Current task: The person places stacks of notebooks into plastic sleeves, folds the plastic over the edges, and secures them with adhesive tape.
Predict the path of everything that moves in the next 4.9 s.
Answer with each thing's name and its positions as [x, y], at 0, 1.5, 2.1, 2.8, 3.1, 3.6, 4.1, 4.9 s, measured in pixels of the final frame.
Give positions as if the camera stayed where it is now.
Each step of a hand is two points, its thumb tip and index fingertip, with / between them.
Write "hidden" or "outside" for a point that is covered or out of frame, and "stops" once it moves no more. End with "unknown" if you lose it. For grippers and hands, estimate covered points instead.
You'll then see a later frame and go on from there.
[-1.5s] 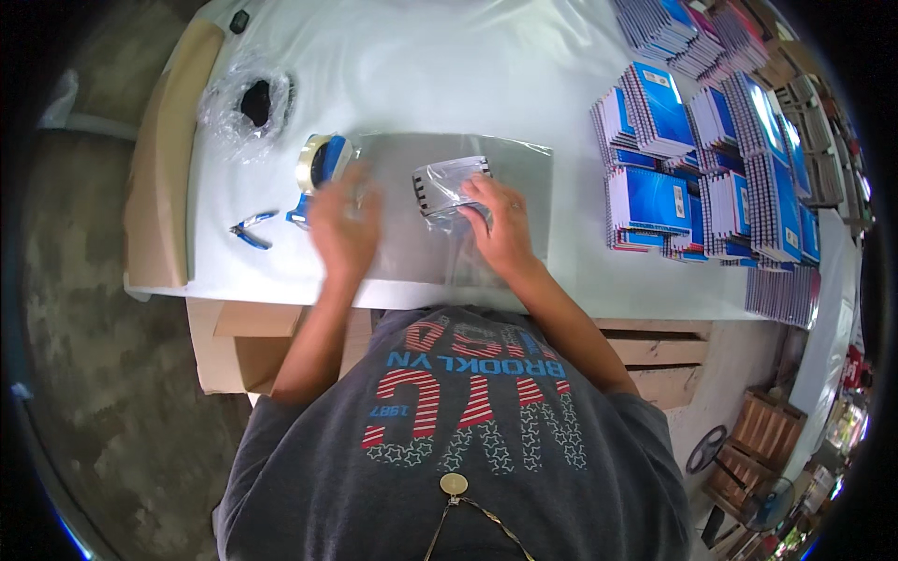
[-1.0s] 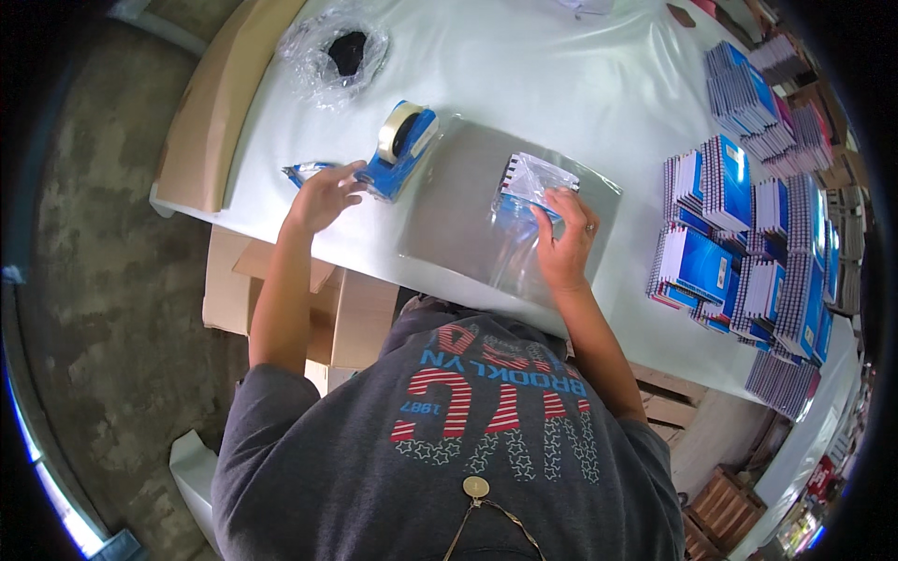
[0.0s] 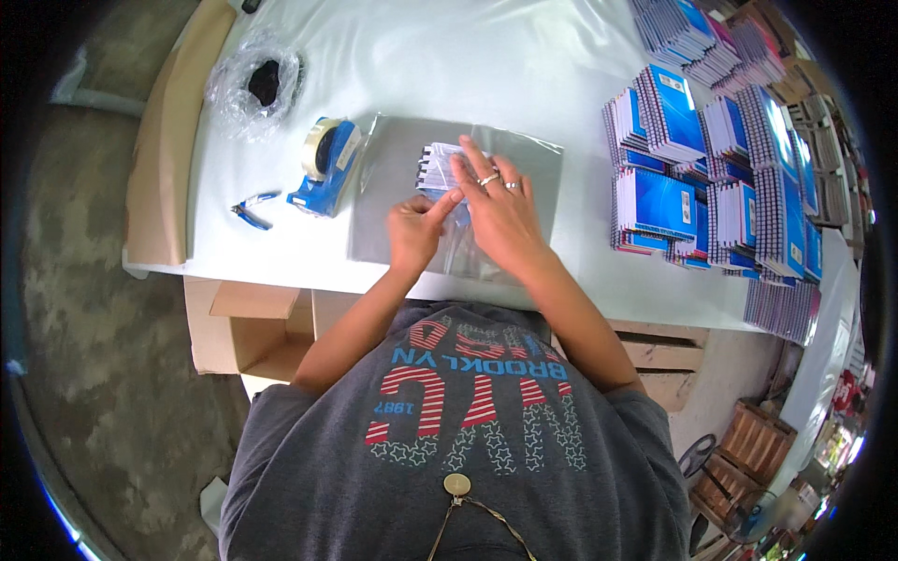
plastic-wrapped notebook stack: [452, 171] [825, 323] [825, 329] [821, 325] stops
blue spiral notebook stack: [659, 205] [659, 205] [659, 205] [659, 205] [659, 205] [659, 205] [650, 205] [476, 225]
left hand: [452, 195]/[441, 222] [517, 246]/[513, 239] [538, 252]/[536, 244] [538, 255]/[536, 246] [538, 256]/[536, 247] [589, 220]/[581, 198] [617, 202]/[600, 204] [472, 257]/[461, 189]
right hand: [473, 200]/[460, 158] [804, 334]/[824, 339] [807, 332]/[825, 360] [807, 317]/[818, 354] [808, 320]/[819, 351] [806, 331]/[818, 370] [659, 317]/[666, 303] [458, 268]/[502, 195]

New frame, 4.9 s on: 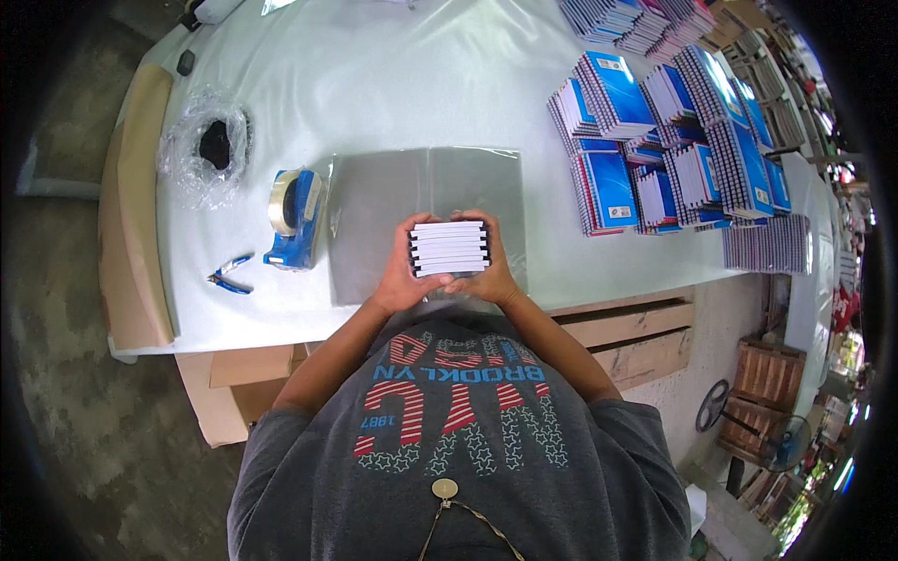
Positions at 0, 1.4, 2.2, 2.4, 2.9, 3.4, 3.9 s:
blue spiral notebook stack: [449, 248] [424, 212] stops
left hand: [452, 279]/[426, 216] [404, 205]/[387, 175] [357, 213]/[327, 198] [363, 213]/[332, 197] [367, 214]/[355, 194] [366, 230]/[358, 238] [434, 231]/[425, 230]
right hand: [441, 293]/[467, 213] [447, 205]/[461, 181] [497, 227]/[509, 205] [500, 222]/[508, 200] [501, 202]/[509, 193] [490, 217]/[492, 219] [443, 218]/[446, 225]

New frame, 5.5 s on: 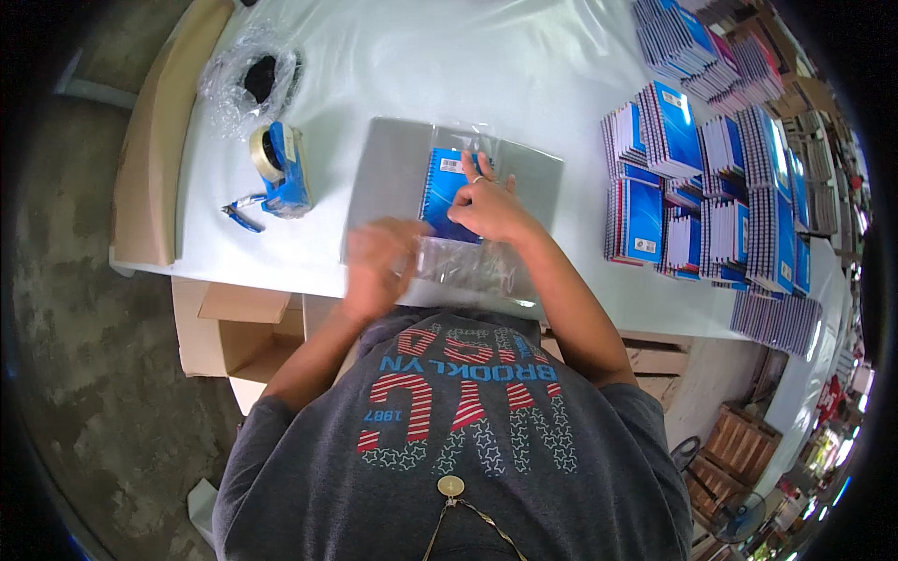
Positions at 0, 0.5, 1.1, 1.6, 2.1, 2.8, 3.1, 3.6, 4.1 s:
blue spiral notebook stack: [453, 196] [454, 196] [456, 195] [455, 191] [469, 176] [464, 173] [466, 179] stops
clear plastic sheet: [457, 210] [451, 209] [453, 209] [455, 201] [470, 180] [466, 175] [468, 180] [464, 186] [457, 190]
left hand: [404, 249]/[411, 228] [270, 186]/[278, 190] [417, 175]/[411, 188] [432, 183]/[412, 167] [446, 190]/[436, 155] [471, 146]/[442, 95] [465, 176]/[477, 160] [267, 179]/[263, 181] [260, 225]/[268, 223]
right hand: [458, 215]/[464, 221] [457, 217]/[454, 166] [458, 218]/[459, 166] [461, 199]/[506, 153] [484, 170]/[503, 144] [460, 203]/[461, 170] [467, 195]/[474, 168] stops

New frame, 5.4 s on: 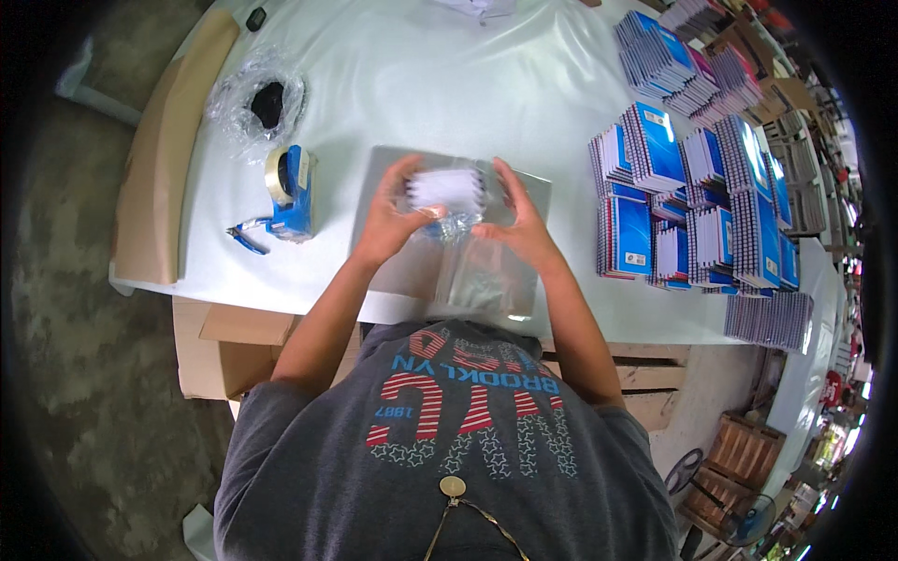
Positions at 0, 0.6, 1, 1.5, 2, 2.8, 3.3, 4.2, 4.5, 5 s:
left hand: [440, 207]/[424, 166] [450, 230]/[427, 174] [441, 214]/[427, 167] [461, 219]/[451, 188] [445, 163]/[427, 122] [449, 216]/[466, 205] [275, 210]/[284, 217] [231, 211]/[233, 209] [454, 205]/[460, 227] [423, 229]/[409, 238]
right hand: [474, 226]/[495, 161] [467, 229]/[491, 169] [446, 207]/[475, 160] [461, 181]/[484, 155] [455, 222]/[454, 189] [463, 204]/[473, 162] [460, 212]/[461, 210] [456, 210]/[460, 208] [460, 214]/[462, 205] [453, 220]/[446, 179]

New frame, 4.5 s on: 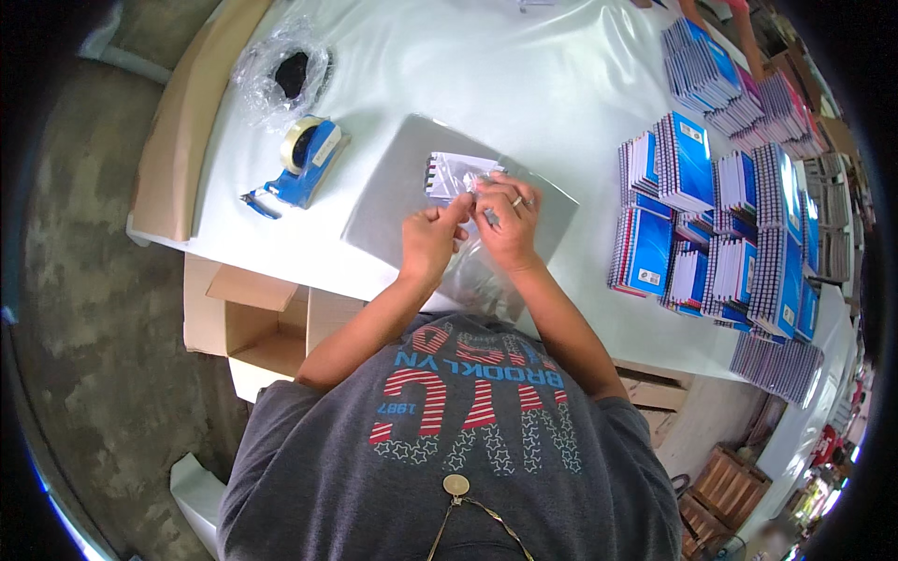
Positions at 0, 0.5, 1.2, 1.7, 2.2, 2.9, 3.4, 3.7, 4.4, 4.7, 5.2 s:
blue spiral notebook stack: [463, 185] [456, 186] [694, 386] [729, 348] [733, 336] [735, 350] stops
blue spiral notebook stack: [640, 164] [640, 164] [640, 164] [640, 164] [640, 164] [655, 142] [502, 255] [470, 251] [481, 246] [494, 251] [475, 211]
clear plastic sheet: [463, 188] [456, 189] [694, 386] [729, 348] [733, 336] [735, 350] stops
left hand: [462, 196]/[466, 219] [435, 214]/[420, 221] [479, 252]/[489, 224] [542, 292]/[553, 267] [574, 299]/[587, 278] [681, 124]/[638, 106] [499, 298]/[518, 225] [470, 283]/[464, 210] [458, 271]/[458, 225] [470, 270]/[464, 225] [471, 217]/[460, 228]
right hand: [469, 205]/[472, 197] [462, 210]/[458, 168] [684, 408]/[716, 391] [700, 358]/[722, 357] [711, 350]/[732, 349] [670, 358]/[691, 359] [504, 293]/[566, 236] [453, 277]/[504, 226] [468, 271]/[505, 232] [479, 273]/[511, 231] [472, 227]/[481, 235]

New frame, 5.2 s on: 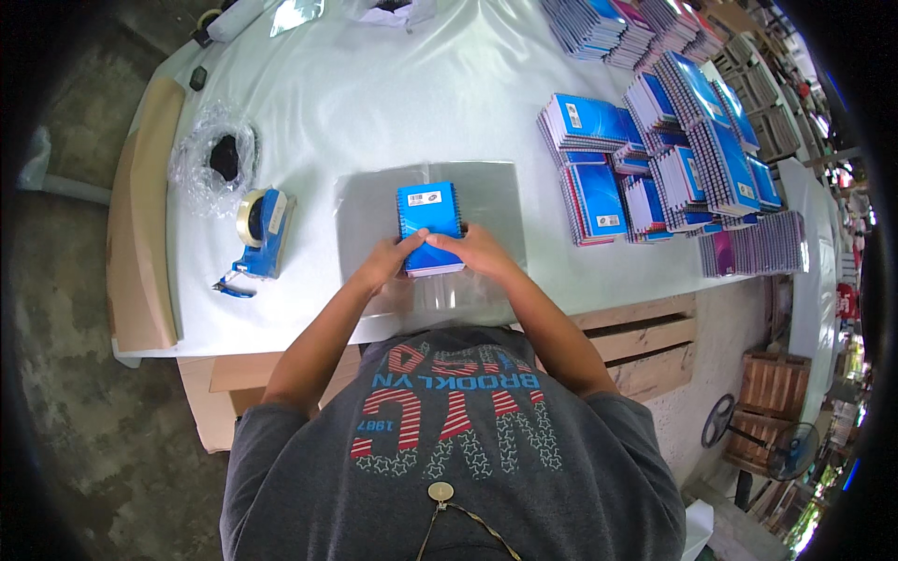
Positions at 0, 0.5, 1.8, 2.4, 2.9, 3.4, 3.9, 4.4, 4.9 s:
blue spiral notebook stack: [429, 227] [428, 232] [431, 224] [431, 228] [431, 228] [431, 228] [431, 225] [411, 222] [412, 217]
clear plastic sheet: [432, 238] [432, 238] [432, 238] [429, 239] [430, 238] [433, 238] [433, 234] [417, 225] [420, 225]
left hand: [428, 232]/[422, 247] [404, 215]/[382, 204] [406, 229]/[387, 195] [375, 248]/[343, 233] [376, 238]/[360, 215] [371, 253]/[359, 251] [418, 235]/[410, 240] [410, 234]/[414, 199] [417, 119]/[410, 126]
right hand: [431, 241]/[443, 247] [450, 216]/[468, 197] [454, 228]/[468, 191] [499, 243]/[510, 219] [500, 229]/[507, 211] [507, 215]/[516, 207] [453, 228]/[458, 235] [406, 246]/[407, 238] [406, 235]/[414, 235]

